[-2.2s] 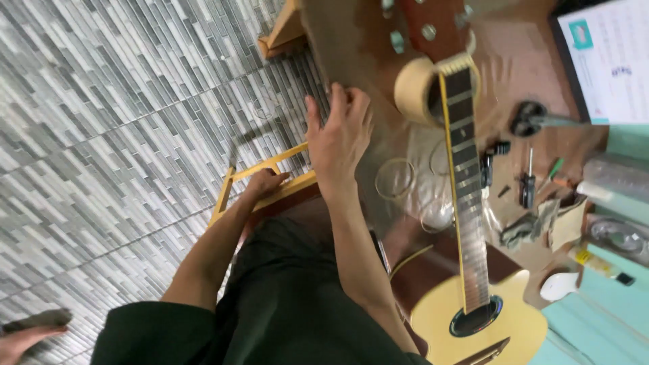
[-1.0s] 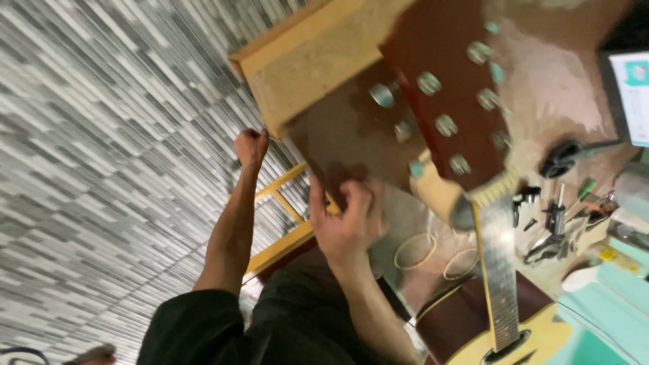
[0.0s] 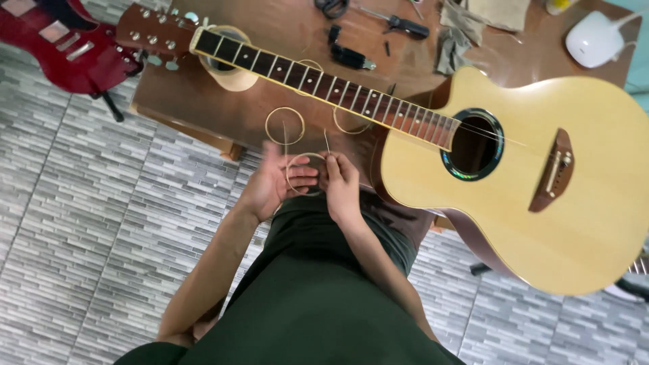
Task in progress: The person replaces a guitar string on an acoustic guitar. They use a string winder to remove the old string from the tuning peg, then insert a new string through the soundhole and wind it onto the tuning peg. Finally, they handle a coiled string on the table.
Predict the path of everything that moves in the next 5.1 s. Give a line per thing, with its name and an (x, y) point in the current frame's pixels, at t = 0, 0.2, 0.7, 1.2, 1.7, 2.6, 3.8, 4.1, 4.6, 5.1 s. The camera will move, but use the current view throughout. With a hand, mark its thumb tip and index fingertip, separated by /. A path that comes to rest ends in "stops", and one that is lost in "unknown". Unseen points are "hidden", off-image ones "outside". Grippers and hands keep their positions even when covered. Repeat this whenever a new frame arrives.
coiled bronze guitar string: (306, 172) (272, 147) (236, 127) (242, 117) (258, 104) (337, 209) (320, 199) (315, 210) (326, 206) (317, 212)
coiled bronze guitar string: (306, 76) (306, 76) (314, 75) (322, 75) (313, 71) (294, 62) (294, 62) (294, 66) (283, 85) (297, 155)
left hand: (279, 148)/(306, 159) (259, 150)/(273, 152) (256, 138)/(255, 130) (262, 127)/(261, 123) (277, 112)/(274, 113) (319, 188)/(332, 190) (300, 156)/(305, 152) (301, 94)/(305, 91) (283, 95)/(281, 94) (280, 174)/(288, 173)
right hand: (330, 155)/(317, 154) (311, 126)/(306, 124) (309, 106)/(312, 100) (316, 108)/(319, 104) (312, 114)/(317, 111) (368, 213)/(361, 215) (338, 188)/(334, 192) (330, 198)/(326, 202) (338, 194)/(334, 197) (346, 199)/(341, 199)

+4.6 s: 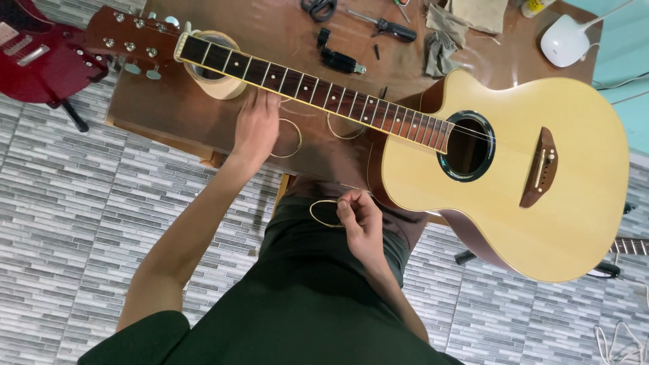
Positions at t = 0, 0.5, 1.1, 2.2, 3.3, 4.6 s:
coiled bronze guitar string: (330, 213) (327, 222) (330, 236) (341, 212) (363, 213) (349, 202)
coiled bronze guitar string: (276, 91) (308, 167) (293, 169) (298, 71) stops
left hand: (275, 101)/(272, 100) (286, 186)/(293, 184) (279, 189)/(284, 184) (339, 195)/(349, 208) (352, 216)/(364, 209) (344, 189)/(355, 175)
right hand: (342, 200)/(338, 203) (356, 207)/(350, 207) (364, 220)/(357, 218) (368, 205)/(361, 203) (380, 208)/(379, 205) (378, 197)/(377, 201)

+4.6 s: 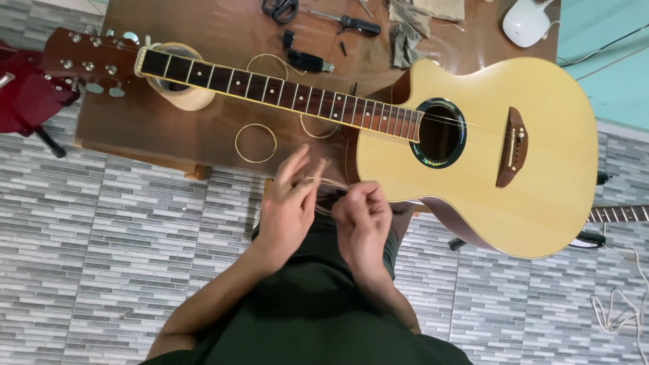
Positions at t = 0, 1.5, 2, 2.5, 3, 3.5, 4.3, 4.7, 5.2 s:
coiled bronze guitar string: (327, 195) (328, 198) (329, 210) (303, 215) (316, 214) (248, 225) (292, 196) (326, 214) (316, 208)
left hand: (318, 181)/(328, 166) (272, 177)/(288, 171) (321, 215)/(334, 205) (273, 186)/(269, 196) (305, 205)/(301, 185) (220, 184)/(219, 203) (262, 175)/(269, 194) (322, 214)/(323, 211) (309, 197)/(312, 190)
right hand: (354, 187)/(354, 190) (359, 186)/(356, 188) (349, 194)/(345, 189) (328, 200)/(324, 203) (343, 193)/(335, 196) (441, 222)/(419, 218) (411, 345)/(371, 272) (325, 214)/(316, 209) (327, 208)/(330, 205)

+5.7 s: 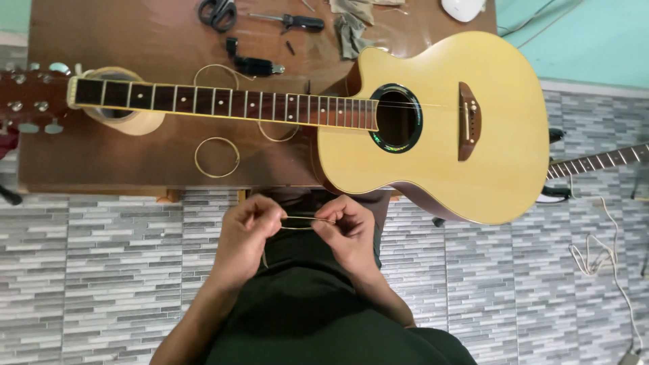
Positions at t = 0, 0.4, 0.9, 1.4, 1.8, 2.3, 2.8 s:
coiled bronze guitar string: (298, 221) (307, 212) (302, 201) (304, 208) (310, 218) (295, 214) (333, 218)
left hand: (281, 211)/(287, 218) (289, 199)/(299, 213) (282, 193)/(280, 183) (283, 202)/(281, 199) (293, 210)/(287, 204) (266, 212)/(268, 212) (310, 248)/(320, 221)
right hand: (314, 218)/(317, 213) (323, 206)/(323, 204) (340, 192)/(340, 190) (339, 200)/(337, 198) (322, 201)/(323, 183) (383, 203)/(368, 202) (322, 260)/(314, 264)

